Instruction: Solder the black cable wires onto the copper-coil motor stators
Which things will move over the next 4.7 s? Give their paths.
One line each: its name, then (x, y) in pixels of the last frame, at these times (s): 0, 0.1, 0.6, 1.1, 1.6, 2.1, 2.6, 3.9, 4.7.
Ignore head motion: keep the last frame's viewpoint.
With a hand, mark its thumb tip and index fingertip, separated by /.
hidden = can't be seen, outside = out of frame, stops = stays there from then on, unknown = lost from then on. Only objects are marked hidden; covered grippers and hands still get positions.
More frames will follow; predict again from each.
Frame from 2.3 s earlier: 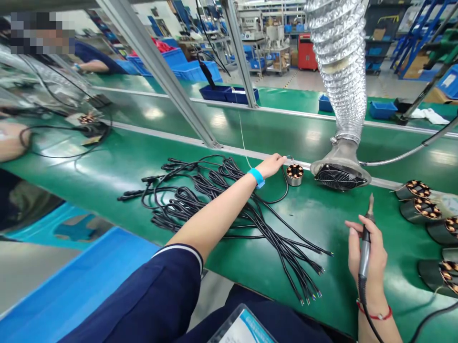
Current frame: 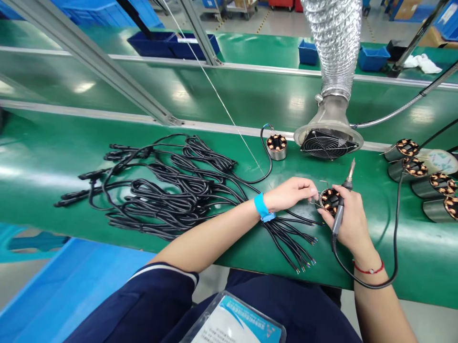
soldering iron: (342, 200) (343, 199) (343, 201) (367, 212) (356, 217) (350, 217) (351, 217) (360, 231) (359, 231)
coiled black cable: (188, 176) (188, 176) (188, 176) (188, 174) (187, 173) (183, 175) (184, 173) (196, 172) (196, 172)
left hand: (324, 194)/(317, 200) (331, 192)/(320, 200) (319, 205)/(318, 214) (305, 221)/(305, 220) (310, 210)/(304, 205) (312, 199)/(304, 205) (317, 214)/(313, 215) (311, 185)/(311, 186) (311, 185)/(311, 186)
right hand: (320, 209)/(332, 187) (320, 209)/(332, 187) (320, 208)/(333, 186) (343, 207)/(353, 186) (326, 207)/(342, 188) (321, 207)/(342, 187) (323, 215)/(341, 192) (345, 223)/(344, 210) (343, 222)/(343, 210)

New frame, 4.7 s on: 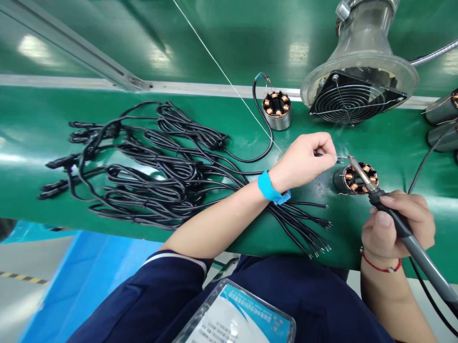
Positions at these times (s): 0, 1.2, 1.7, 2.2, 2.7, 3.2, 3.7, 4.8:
soldering iron: (401, 227) (413, 213) (395, 190) (389, 194) (402, 251) (392, 248) (394, 250) (372, 205)
coiled black cable: (166, 152) (159, 153) (151, 155) (153, 155) (169, 153) (175, 153) (173, 154) (157, 154)
left hand: (328, 161)/(329, 163) (332, 159)/(331, 162) (343, 162)/(339, 171) (337, 168)/(336, 177) (323, 173)/(324, 180) (323, 171)/(324, 179) (324, 171)/(326, 179) (335, 173)/(336, 185)
right hand: (374, 211)/(378, 198) (389, 201)/(430, 175) (356, 172)/(392, 144) (357, 174)/(388, 148) (374, 239)/(381, 225) (367, 237)/(372, 223) (367, 233)/(371, 221) (344, 190)/(374, 163)

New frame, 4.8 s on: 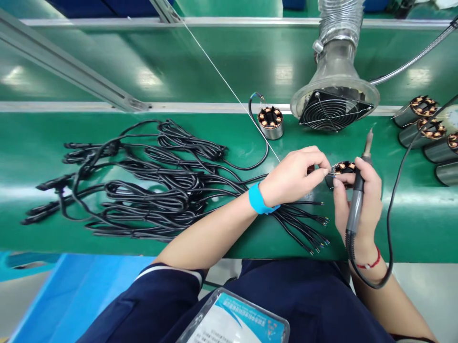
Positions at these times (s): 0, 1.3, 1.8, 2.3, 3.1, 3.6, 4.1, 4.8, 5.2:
soldering iron: (358, 193) (380, 203) (383, 238) (379, 238) (369, 201) (360, 183) (370, 183) (362, 188) (367, 186)
copper-coil motor stator: (343, 174) (346, 176) (346, 176) (346, 176) (343, 176) (338, 180) (340, 185) (339, 186) (338, 181)
coiled black cable: (172, 162) (181, 161) (188, 161) (189, 162) (179, 162) (175, 162) (184, 159) (184, 158) (177, 161)
left hand: (325, 170)/(327, 180) (323, 175)/(321, 181) (319, 178)/(319, 184) (320, 177)/(320, 183) (321, 176)/(323, 178) (320, 171)/(317, 174) (331, 181)/(323, 180) (332, 178)/(324, 184) (325, 172)/(322, 180)
right hand: (334, 184)/(354, 158) (359, 194)/(377, 170) (361, 227)/(364, 215) (357, 227)/(357, 217) (345, 191)/(355, 166) (342, 174)/(343, 153) (351, 178)/(363, 155) (338, 184)/(352, 164) (346, 180)/(359, 160)

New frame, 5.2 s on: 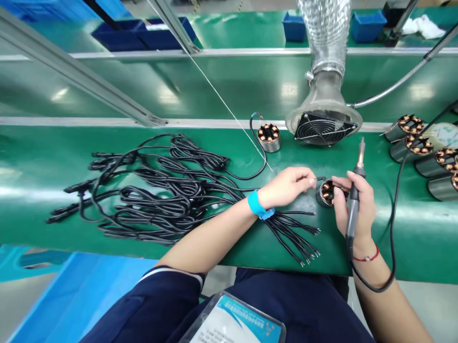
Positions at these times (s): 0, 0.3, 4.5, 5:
soldering iron: (354, 198) (370, 198) hidden outside
copper-coil motor stator: (328, 192) (288, 163) (208, 88) (208, 88)
coiled black cable: hidden (163, 171) (125, 68) (125, 68)
left hand: (316, 184)/(313, 191) (270, 139)/(273, 142) (186, 153)/(192, 139) (279, 199)/(288, 199)
right hand: (335, 192)/(346, 173) (351, 188)/(362, 171) unknown

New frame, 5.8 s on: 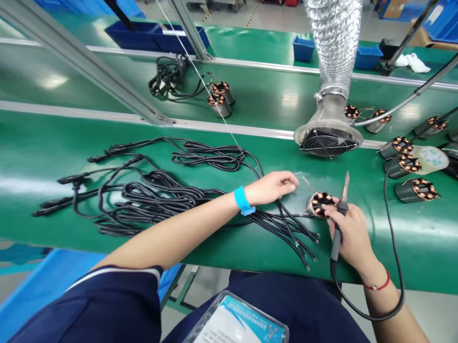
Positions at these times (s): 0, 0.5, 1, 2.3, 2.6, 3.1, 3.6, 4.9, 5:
soldering iron: (339, 221) (327, 204) (343, 201) (342, 202) (342, 201) (355, 205) (359, 208) (358, 222) (357, 221)
copper-coil motor stator: (321, 205) (313, 203) (327, 199) (327, 200) (328, 198) stops
coiled black cable: hidden hidden hidden (175, 192) (175, 192) (172, 195) (167, 197) (176, 194) (175, 193)
left hand: (294, 188)/(297, 189) (299, 200)/(296, 207) (313, 203)/(310, 204) (310, 209)/(306, 213) (319, 203)/(317, 209) (291, 229)/(290, 230) (300, 226)/(298, 222) (312, 192)/(307, 198) (312, 186)/(310, 204)
right hand: (331, 221)/(324, 212) (315, 217)/(314, 194) (317, 209)/(329, 190) (317, 209)/(330, 188) (322, 208)/(330, 186) (330, 213)/(345, 188) (337, 211)/(348, 193) (330, 208)/(344, 192) (328, 207)/(343, 190)

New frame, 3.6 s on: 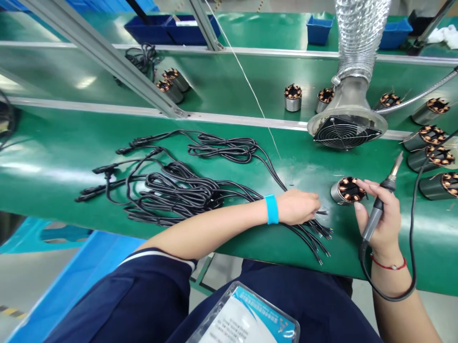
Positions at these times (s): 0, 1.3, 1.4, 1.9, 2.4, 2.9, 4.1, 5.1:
soldering iron: (379, 203) (379, 217) (379, 217) (378, 216) (371, 207) (392, 209) (375, 222) (375, 221)
coiled black cable: (185, 186) (193, 182) (193, 181) (195, 181) (200, 177) (197, 179) (210, 179) (210, 179)
left hand: (313, 219)/(310, 215) (329, 184)/(323, 191) (330, 177)/(325, 198) (340, 202)/(318, 215) (339, 203)/(331, 203) (323, 181)/(326, 183) (320, 176)/(324, 181) (322, 175)/(324, 181)
right hand: (353, 206)/(367, 186) (347, 202)/(363, 185) (346, 200)/(363, 183) (341, 207)/(363, 184) (337, 204)/(362, 188) (373, 200)/(385, 177) (358, 216)/(361, 201) (359, 215)/(365, 199)

